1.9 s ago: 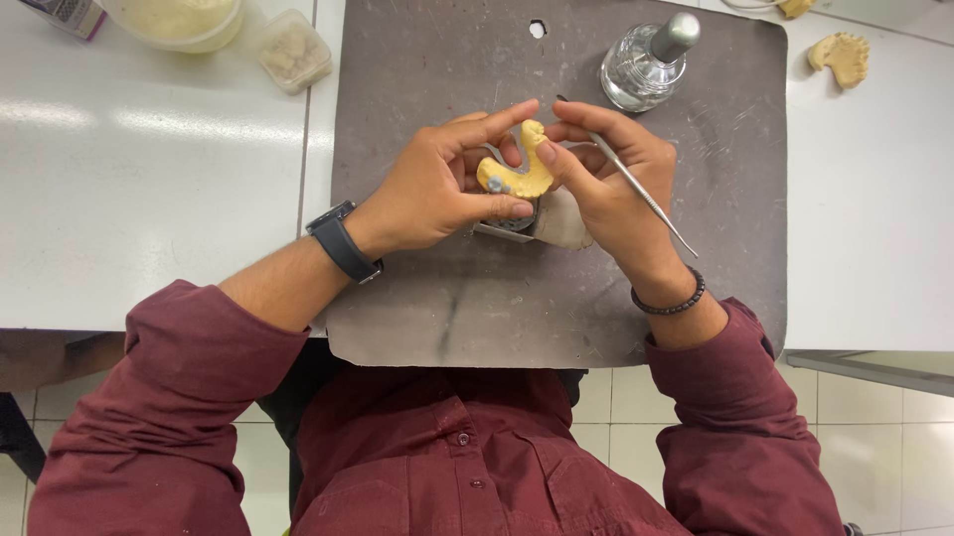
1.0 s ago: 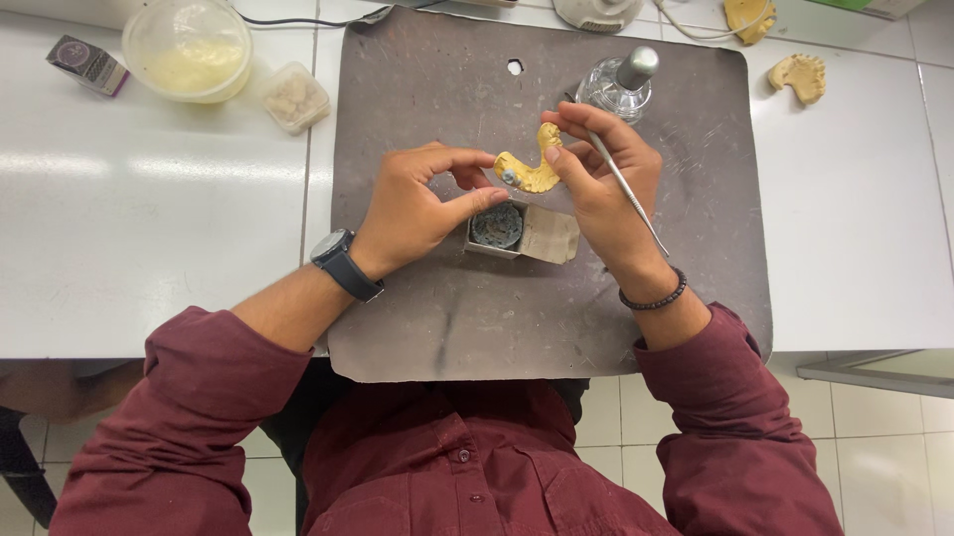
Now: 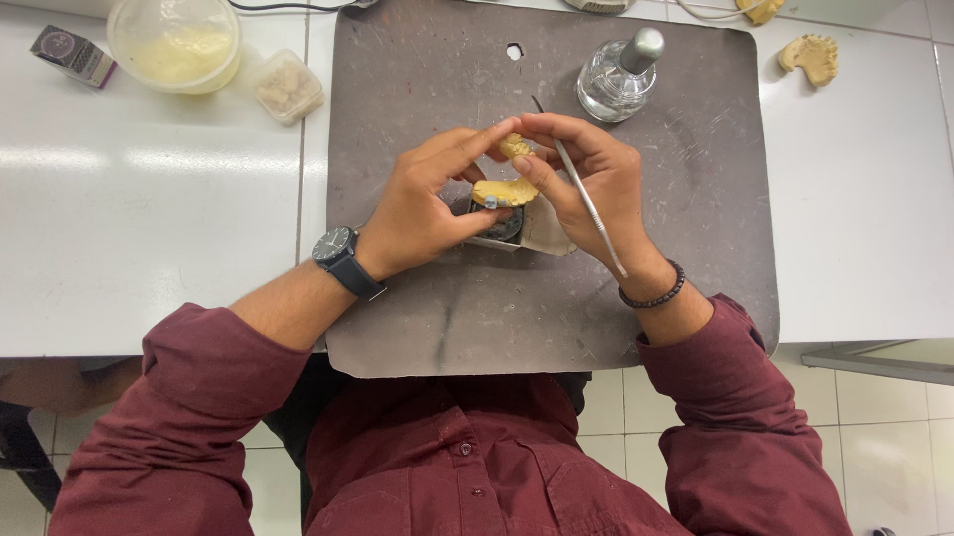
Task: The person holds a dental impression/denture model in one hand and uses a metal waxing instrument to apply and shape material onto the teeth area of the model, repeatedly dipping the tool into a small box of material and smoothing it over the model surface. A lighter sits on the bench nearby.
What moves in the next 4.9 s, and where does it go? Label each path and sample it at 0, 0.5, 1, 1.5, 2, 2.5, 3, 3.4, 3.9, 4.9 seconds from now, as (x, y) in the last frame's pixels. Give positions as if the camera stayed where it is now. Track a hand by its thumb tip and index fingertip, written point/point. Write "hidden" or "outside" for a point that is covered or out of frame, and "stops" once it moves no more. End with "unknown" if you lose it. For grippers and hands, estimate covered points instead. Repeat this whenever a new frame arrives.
yellow dental arch model with blue wax tooth: (510, 177) (469, 172) (421, 156) (345, 133) (292, 132) (306, 146) (315, 150) (314, 156) stops
metal waxing instrument: (580, 186) (523, 182) (530, 178) (436, 159) (362, 155) (364, 179) (372, 186) (371, 192) (369, 192) (369, 181)
left hand: (496, 214)/(508, 121) (467, 209)/(462, 117) (450, 185)/(409, 130) (376, 161)/(348, 109) (320, 155)/(291, 112) (328, 165)/(305, 126) (336, 170)/(314, 132) (336, 175)/(315, 140) stops
right hand: (519, 161)/(523, 119) (477, 157)/(479, 126) (499, 140)/(462, 148) (381, 151)/(387, 144) (322, 147)/(321, 138) (327, 163)/(332, 163) (334, 168)/(341, 168) stops

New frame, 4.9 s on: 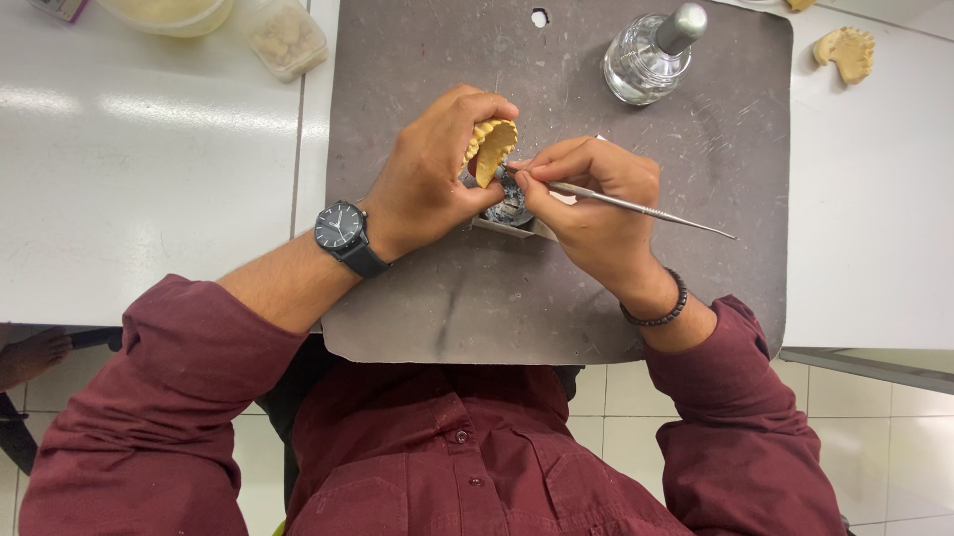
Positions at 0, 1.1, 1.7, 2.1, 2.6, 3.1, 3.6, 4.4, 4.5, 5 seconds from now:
yellow dental arch model with blue wax tooth: (490, 147) (482, 131) (517, 133) (519, 130) (520, 125) (530, 134) (518, 125) (526, 125) (532, 119) (578, 51)
metal waxing instrument: (617, 203) (602, 194) (633, 197) (634, 196) (633, 203) (638, 202) (630, 181) (634, 186) (650, 182) (709, 120)
left hand: (507, 177)/(510, 109) (504, 163)/(502, 94) (532, 164)/(538, 96) (538, 161)/(538, 95) (537, 163)/(536, 91) (543, 165)/(552, 100) (527, 152)/(541, 90) (538, 157)/(551, 89) (544, 150)/(556, 79) (580, 96)/outside
right hand: (524, 171)/(540, 174) (508, 164)/(522, 166) (546, 160)/(560, 160) (546, 162)/(558, 165) (549, 162)/(563, 162) (553, 165)/(565, 167) (538, 149)/(551, 152) (544, 156)/(557, 158) (553, 150)/(569, 153) (604, 90)/(622, 82)

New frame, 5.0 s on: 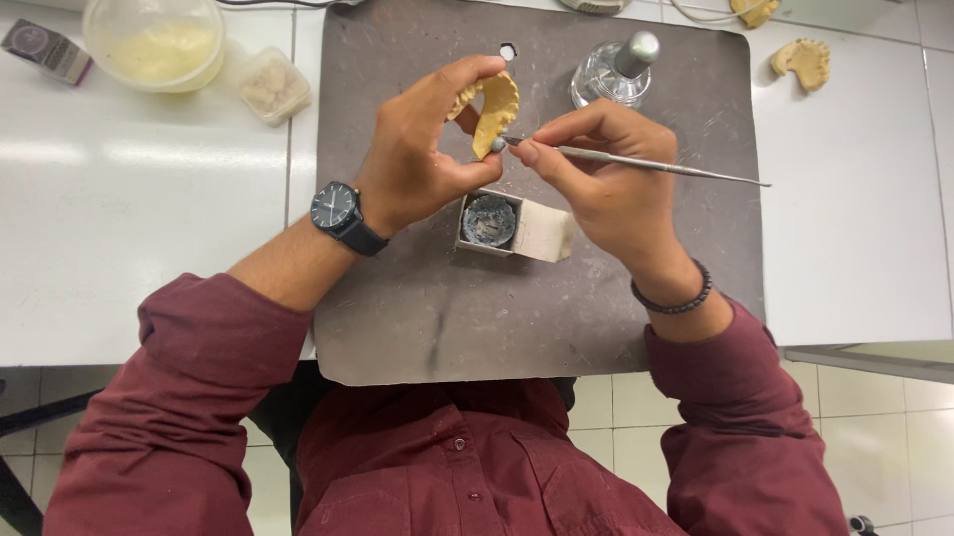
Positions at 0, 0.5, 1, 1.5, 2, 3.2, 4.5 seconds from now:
yellow dental arch model with blue wax tooth: (490, 107) (508, 87) (513, 86) (509, 71) (516, 91) (535, 112) (497, 70)
metal waxing instrument: (635, 162) (647, 144) (640, 155) (693, 151) (765, 133) (668, 120) (585, 154)
left hand: (505, 147)/(504, 51) (509, 131)/(515, 32) (515, 131)/(523, 31) (522, 127)/(511, 21) (508, 151)/(528, 21) (509, 157)/(506, 125) (494, 75)/(467, 42)
right hand: (527, 141)/(543, 131) (534, 116)/(558, 122) (532, 119)/(547, 121) (574, 108)/(597, 110) (687, 95)/(618, 61) (557, 85)/(562, 82) (506, 123)/(525, 55)

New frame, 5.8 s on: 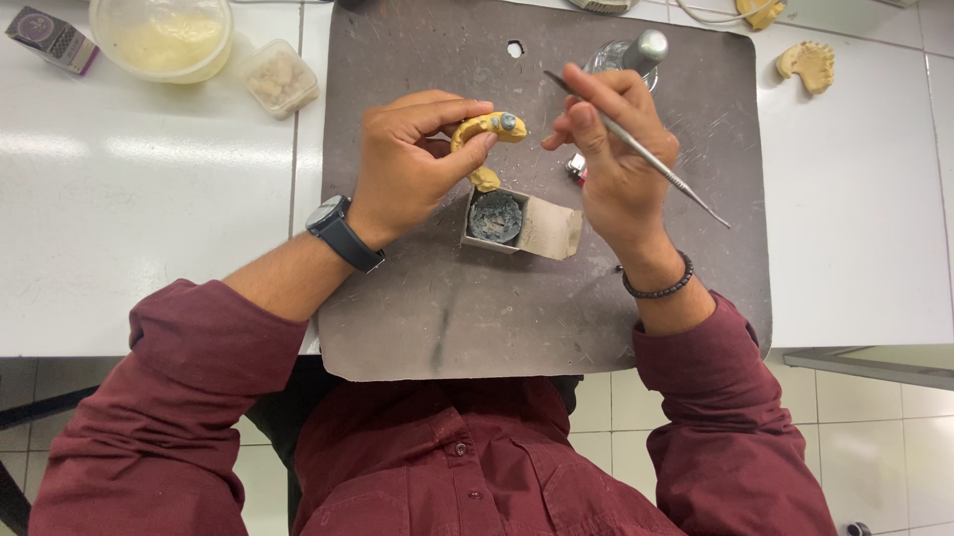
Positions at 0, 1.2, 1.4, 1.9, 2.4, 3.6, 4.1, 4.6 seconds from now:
yellow dental arch model with blue wax tooth: (481, 140) (479, 154) stops
metal waxing instrument: (637, 146) (586, 199) (589, 200) (594, 197) (592, 202) (593, 206) (579, 207) (591, 201)
left hand: (489, 137)/(492, 109) (490, 140)/(491, 124) (491, 141)/(493, 126) (490, 144)/(493, 129) stops
right hand: (574, 113)/(571, 72) (522, 154)/(536, 158) (523, 155)/(540, 160) (524, 158)/(541, 163) (524, 160)/(542, 168) (522, 160)/(540, 166) (515, 163)/(532, 166) (522, 161)/(537, 164)

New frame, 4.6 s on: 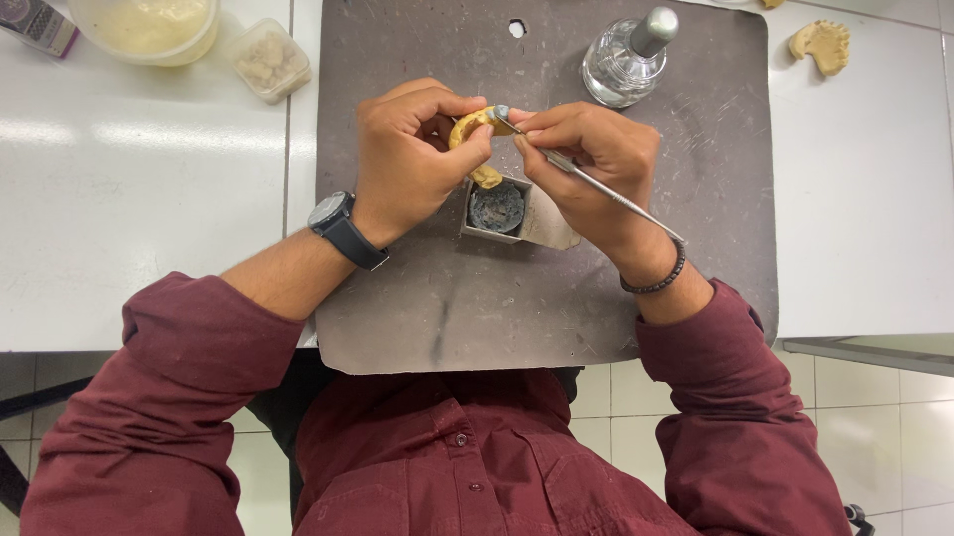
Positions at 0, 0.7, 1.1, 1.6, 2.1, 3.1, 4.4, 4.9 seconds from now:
yellow dental arch model with blue wax tooth: (474, 137) (477, 130) (487, 113) (478, 121) (475, 122) (468, 123) (467, 123) (473, 128)
metal waxing instrument: (589, 180) (580, 191) (664, 175) (684, 165) (588, 172) (572, 173) (568, 174) (558, 179)
left hand: (484, 124)/(484, 107) (486, 121)/(492, 96) (489, 121)/(500, 87) (478, 125)/(493, 96) (477, 125)/(490, 100) (469, 126)/(481, 101) (466, 125)/(481, 100) (471, 132)/(488, 105)
right hand: (520, 139)/(534, 142) (520, 144)/(536, 147) (601, 111)/(597, 102) (664, 95)/(575, 68) (510, 138)/(512, 101) (501, 136)/(503, 104) stops

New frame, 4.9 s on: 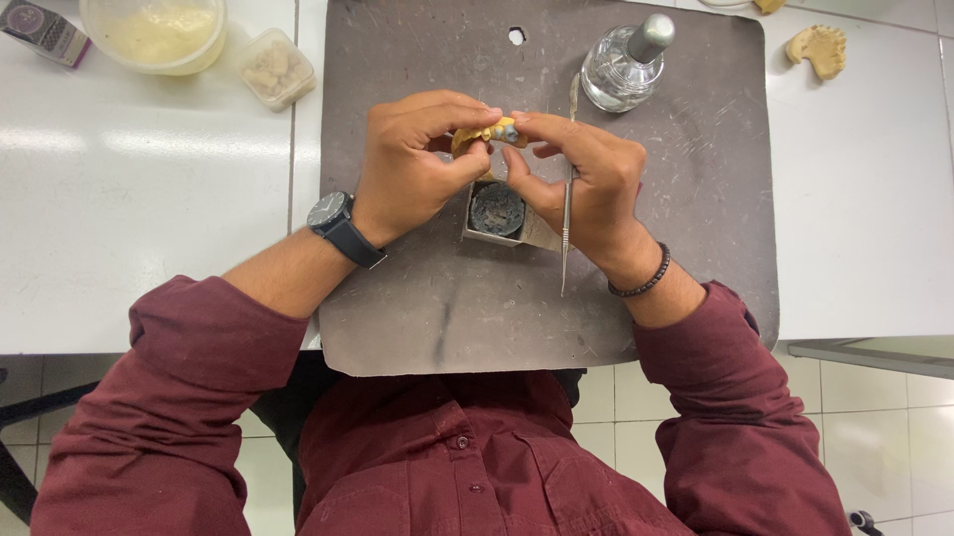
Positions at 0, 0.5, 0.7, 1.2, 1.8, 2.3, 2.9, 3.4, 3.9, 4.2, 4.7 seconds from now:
yellow dental arch model with blue wax tooth: (486, 134) (482, 135) (481, 135) (483, 135) (477, 142) (474, 143) stops
metal waxing instrument: (569, 183) (570, 184) (571, 184) (572, 184) (591, 176) (584, 197) (574, 196) (573, 196) (574, 195) (568, 199) (563, 204)
left hand: (484, 138)/(501, 112) (478, 134)/(494, 110) (479, 137)/(494, 111) (480, 138)/(495, 112) (479, 137)/(492, 113) (477, 133)/(485, 118) (478, 130)/(483, 117) stops
right hand: (508, 145)/(516, 112) (511, 147)/(514, 114) (511, 148)/(514, 116) (513, 146)/(513, 114) (532, 135)/(541, 122) (514, 148)/(534, 151) (508, 148)/(526, 150) (509, 149)/(527, 148) (509, 147)/(528, 146) (506, 149)/(522, 146) (502, 151)/(517, 150)

